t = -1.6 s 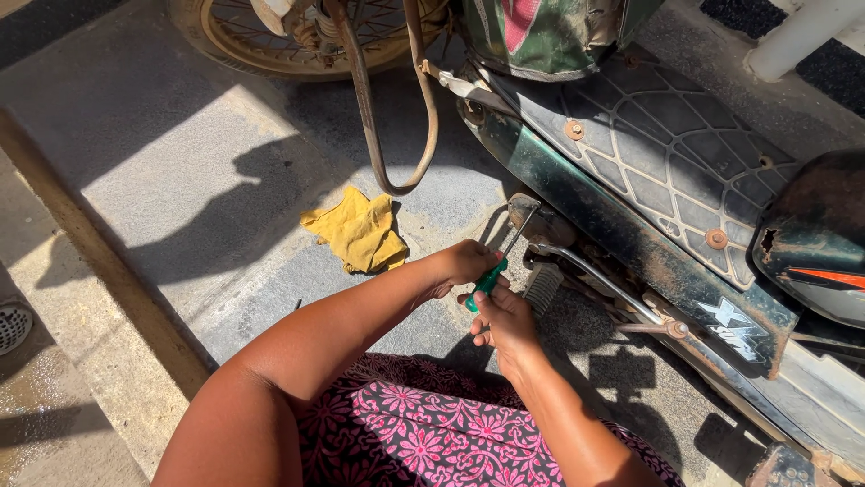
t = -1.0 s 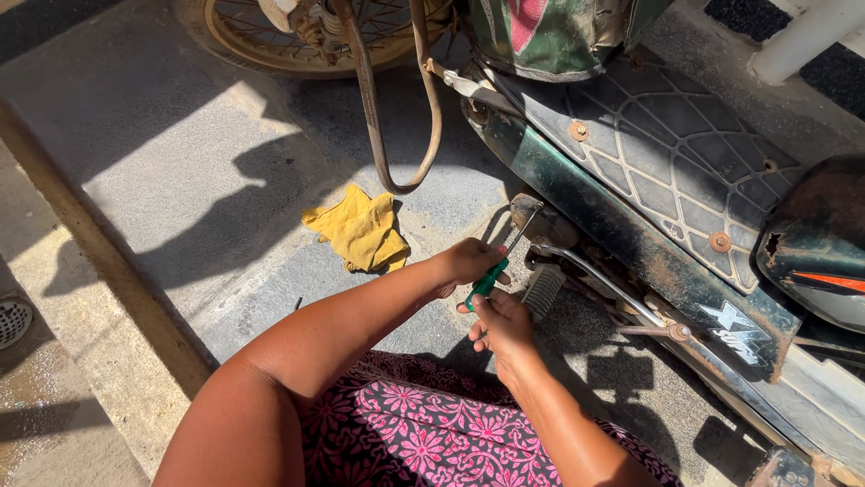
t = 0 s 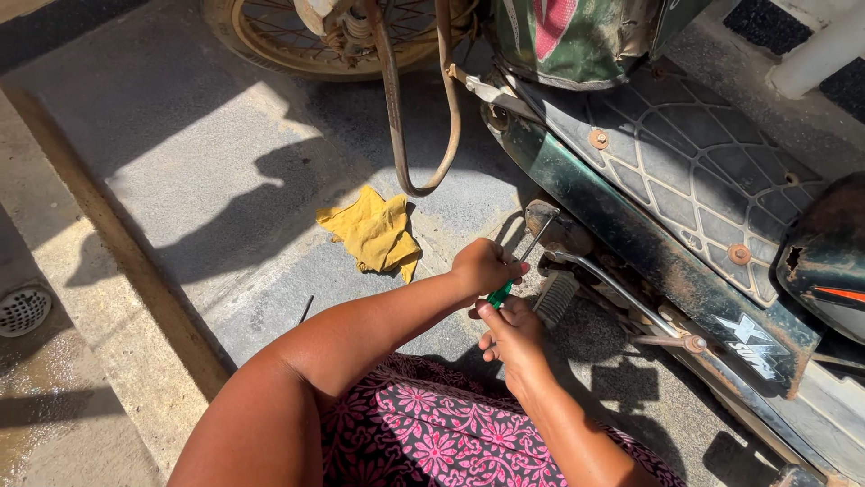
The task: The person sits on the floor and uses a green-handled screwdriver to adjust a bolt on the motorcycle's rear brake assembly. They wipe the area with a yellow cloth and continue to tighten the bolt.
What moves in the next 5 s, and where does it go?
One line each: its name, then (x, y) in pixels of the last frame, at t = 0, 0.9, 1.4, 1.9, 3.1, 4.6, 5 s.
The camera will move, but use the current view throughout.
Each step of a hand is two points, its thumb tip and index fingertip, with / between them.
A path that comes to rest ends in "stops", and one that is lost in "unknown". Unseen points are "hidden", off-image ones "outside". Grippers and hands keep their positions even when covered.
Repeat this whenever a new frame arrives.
green-handled screwdriver: (508, 280) (511, 277) (512, 275) (497, 275) (510, 324) (519, 364) (518, 363)
long thin metal bolt: (307, 308) (307, 308) (307, 308) (307, 308) (323, 316) (508, 232) (512, 231)
left hand: (527, 269)/(513, 277) (531, 271)/(510, 272) (529, 258)/(517, 272) (513, 264)/(505, 276) (316, 334)/(308, 337) (545, 261)/(541, 280) (539, 262)/(527, 281)
right hand: (484, 302)/(488, 299) (489, 300)/(484, 309) (499, 293)/(488, 306) (474, 295)/(471, 306) (529, 357)/(528, 357) (543, 386)/(538, 377) (542, 386)/(537, 377)

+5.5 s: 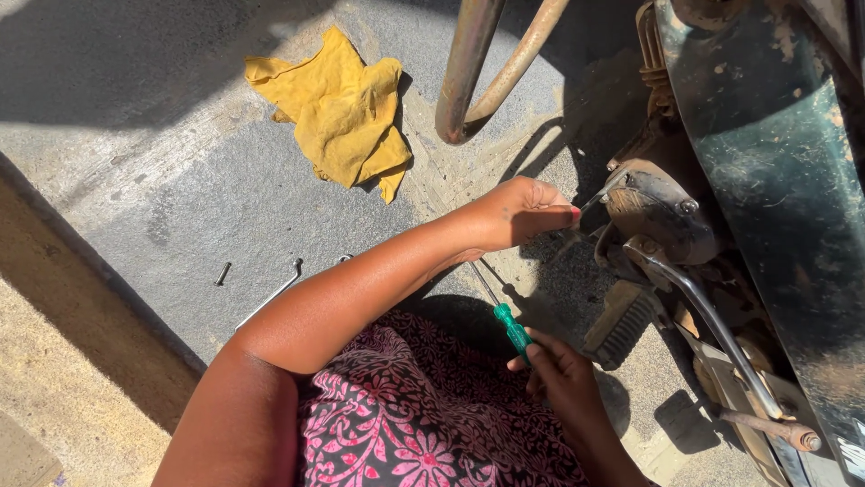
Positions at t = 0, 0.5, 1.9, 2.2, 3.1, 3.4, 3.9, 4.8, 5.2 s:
green-handled screwdriver: (506, 317) (506, 318) (504, 320) (510, 315) (528, 286) (559, 273) (567, 277) stops
yellow cloth: (338, 112) (338, 112) (338, 112) (338, 112) (342, 138) (342, 154) stops
long thin metal bolt: (599, 195) (599, 198) (614, 184) (623, 185) stops
left hand: (578, 218)/(561, 235) (579, 220)/(564, 236) (610, 197)/(596, 202) (576, 181)/(551, 157) (344, 184)/(344, 168) (348, 183)/(339, 179) (344, 177)/(335, 176) (351, 179)/(339, 178) (346, 171)/(339, 162)
right hand: (531, 348)/(523, 333) (532, 351)/(524, 334) (529, 354)/(521, 337) (535, 352)/(526, 335) (531, 341)/(511, 320) (544, 329)/(528, 306) (547, 330)/(531, 306) stops

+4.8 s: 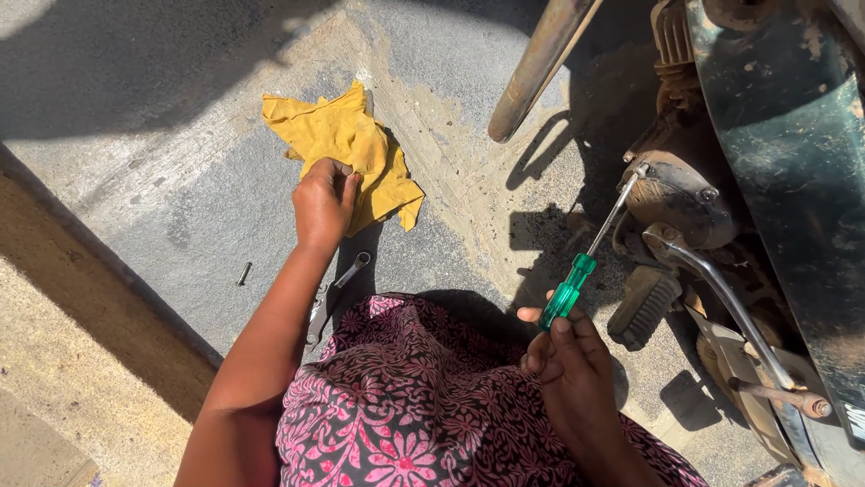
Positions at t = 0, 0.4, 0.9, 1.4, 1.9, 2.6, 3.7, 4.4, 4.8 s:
green-handled screwdriver: (581, 266) (580, 265) (559, 255) (554, 251) (544, 250) (539, 251) (539, 261) stops
yellow cloth: (347, 152) (350, 154) (359, 196) stops
left hand: (356, 177)/(343, 177) (351, 170)/(344, 161) (493, 257)/(492, 231) (538, 252)/(519, 260) (545, 256)/(530, 268) (548, 269)/(516, 267) (553, 252)/(537, 267) (558, 257)/(548, 273) (554, 269)/(537, 257)
right hand: (564, 321)/(549, 298) (562, 318)/(547, 295) (533, 297)/(513, 285) (521, 289)/(509, 281) (512, 292)/(511, 283) (497, 298)/(496, 298) (506, 306)/(494, 295) (510, 309)/(496, 298) (500, 310)/(492, 306)

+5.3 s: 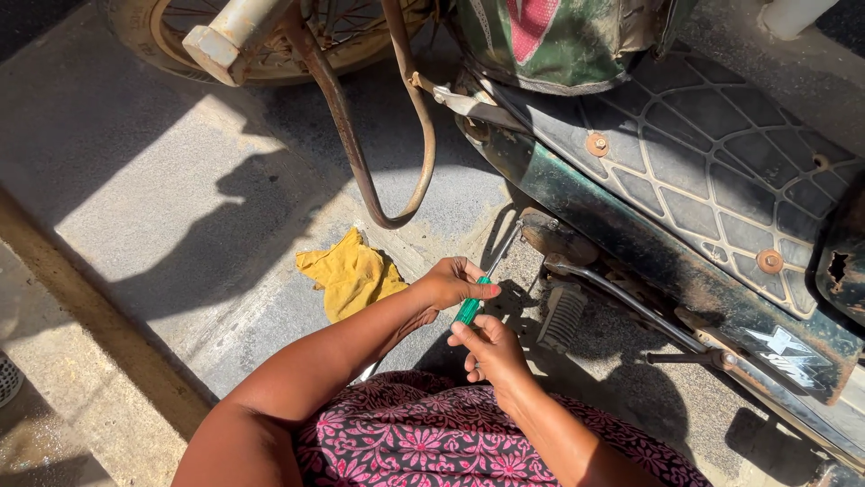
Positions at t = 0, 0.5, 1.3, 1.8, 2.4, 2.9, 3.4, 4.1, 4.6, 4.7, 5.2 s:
green-handled screwdriver: (481, 285) (482, 290) (485, 290) (494, 289) (493, 292) (503, 291) (508, 292) (518, 283) stops
left hand: (496, 290)/(487, 285) (491, 281)/(493, 290) (496, 280)/(495, 290) (500, 277)/(501, 298) (510, 283)/(497, 287) (509, 280)/(503, 284) (514, 278)/(509, 282) (522, 274)/(518, 278) stops
right hand: (459, 325)/(457, 328) (466, 328)/(457, 322) (472, 314)/(460, 312) (472, 317)/(470, 308) (484, 307)/(476, 309) (495, 302)/(485, 309) (501, 305)/(493, 301) (510, 305)/(500, 297) (505, 298)/(497, 287) stops

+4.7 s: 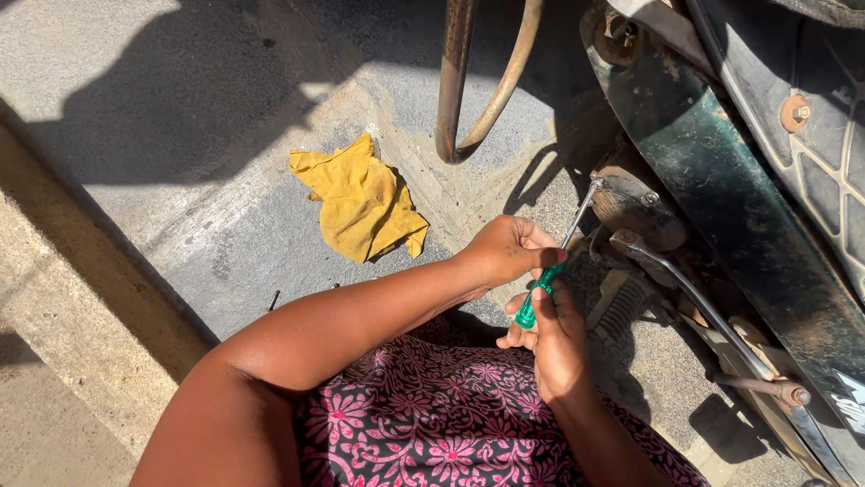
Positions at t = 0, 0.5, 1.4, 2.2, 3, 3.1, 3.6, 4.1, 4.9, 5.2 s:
green-handled screwdriver: (550, 271) (552, 269) (537, 254) (558, 263) (544, 257) stops
left hand: (563, 257)/(553, 259) (562, 258)/(554, 261) (561, 255)/(530, 264) (569, 256)/(547, 262) (566, 251)/(547, 270) (566, 253)/(547, 270) (569, 254)/(531, 270) (568, 260)/(520, 264) (563, 240)/(538, 263) (570, 247)/(527, 259)
right hand: (541, 288)/(528, 272) (536, 290)/(526, 271) (519, 276)/(507, 270) (547, 270)/(540, 283) (542, 260)/(522, 269) (531, 263)/(516, 270) (516, 268)/(512, 269) (502, 279)/(496, 273) (517, 276)/(508, 281) (526, 273)/(513, 275)

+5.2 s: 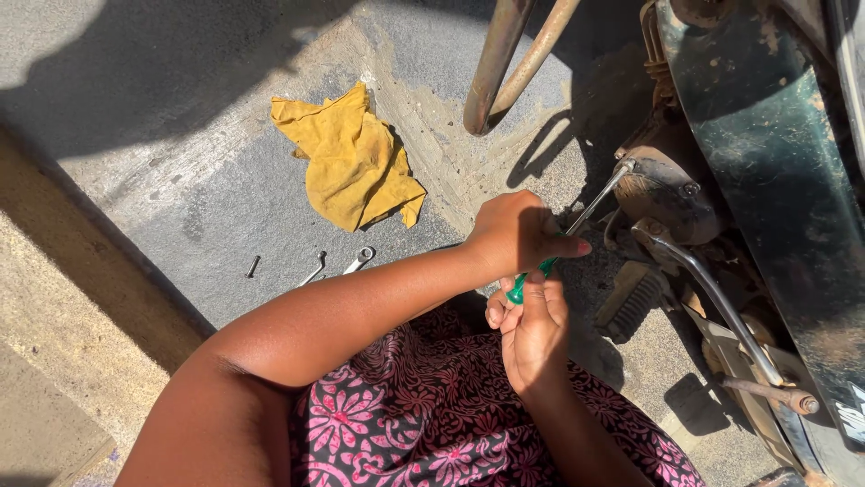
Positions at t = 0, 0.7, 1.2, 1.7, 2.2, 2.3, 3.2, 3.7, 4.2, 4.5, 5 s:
green-handled screwdriver: (554, 249) (568, 233) (566, 247) (580, 248) (582, 243) (573, 236) (580, 248) (567, 234) (560, 231) (559, 233) (545, 220)
left hand: (587, 247)/(537, 255) (587, 250)/(537, 247) (567, 234)/(527, 230) outside/(548, 43) outside/(554, 58) outside/(554, 59) outside/(553, 68) outside/(542, 65) (495, 157)/(471, 145) (515, 255)/(505, 288) (512, 270)/(487, 246)
right hand: (537, 272)/(522, 273) (547, 240)/(530, 237) (551, 236)/(530, 229) (568, 239)/(580, 233) (586, 236)/(581, 211) (592, 237)/(583, 210) (611, 242)/(590, 208) (585, 226)/(577, 209) (586, 213)/(574, 193) (593, 212)/(581, 191) (529, 221)/(532, 213)

